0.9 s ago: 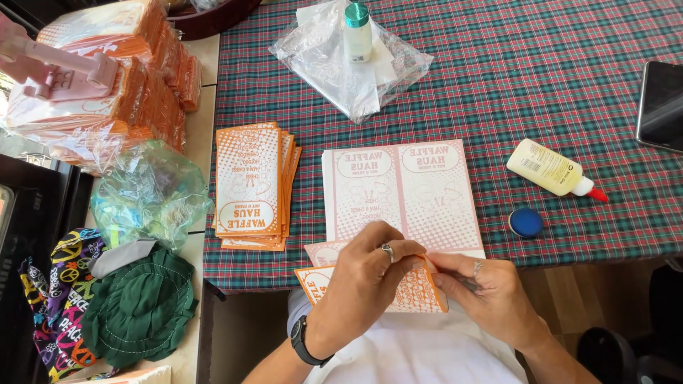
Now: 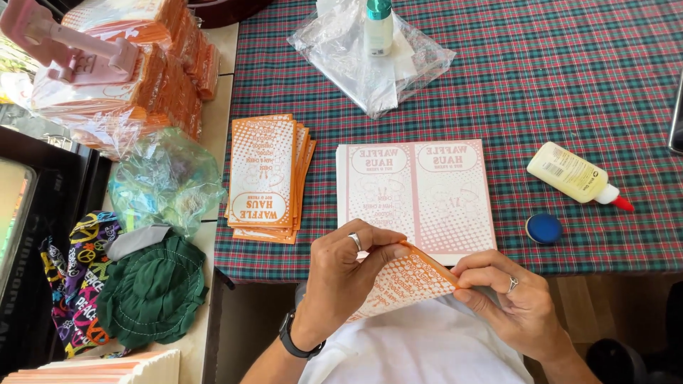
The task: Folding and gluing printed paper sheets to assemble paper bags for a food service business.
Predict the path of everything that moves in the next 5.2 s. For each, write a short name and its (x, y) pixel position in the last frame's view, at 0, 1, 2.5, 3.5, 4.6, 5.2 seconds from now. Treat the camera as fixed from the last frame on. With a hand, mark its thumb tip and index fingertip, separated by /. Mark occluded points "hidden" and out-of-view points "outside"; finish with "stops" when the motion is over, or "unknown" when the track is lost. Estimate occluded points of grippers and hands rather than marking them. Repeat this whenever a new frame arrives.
orange and white Waffle Haus paper sheet: (400, 283) (407, 286) (411, 194) (415, 196) (406, 193) (408, 202)
round blue lid: (543, 228) (543, 228) (543, 228) (497, 238) hidden (477, 250)
left hand: (403, 250)/(400, 240) (408, 248)/(407, 243) (394, 247)/(390, 252) (390, 242)/(408, 240) (390, 241)/(388, 200) (389, 244)/(393, 210)
right hand: (457, 295)/(456, 288) (456, 290)/(460, 264) (447, 251)/(437, 247) (467, 239)/(476, 227) (431, 243)/(431, 232) (460, 254)/(462, 242)

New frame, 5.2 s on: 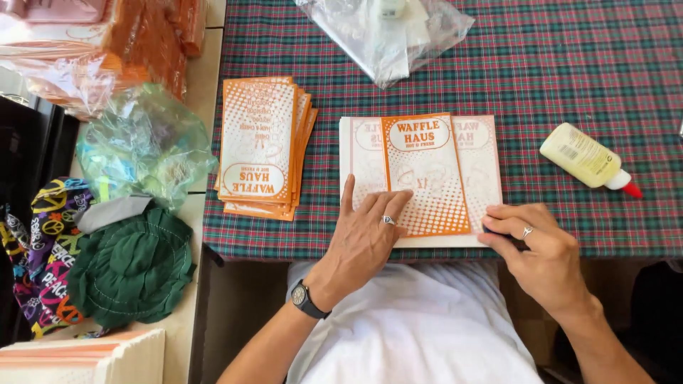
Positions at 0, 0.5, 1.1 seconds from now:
round blue lid: (495, 228) (453, 105) (559, 214)
left hand: (402, 219)/(409, 183) (403, 224)/(419, 226) (407, 269)/(421, 228)
right hand: (476, 232)/(480, 219) (435, 120)/(442, 104) (535, 209)/(545, 200)

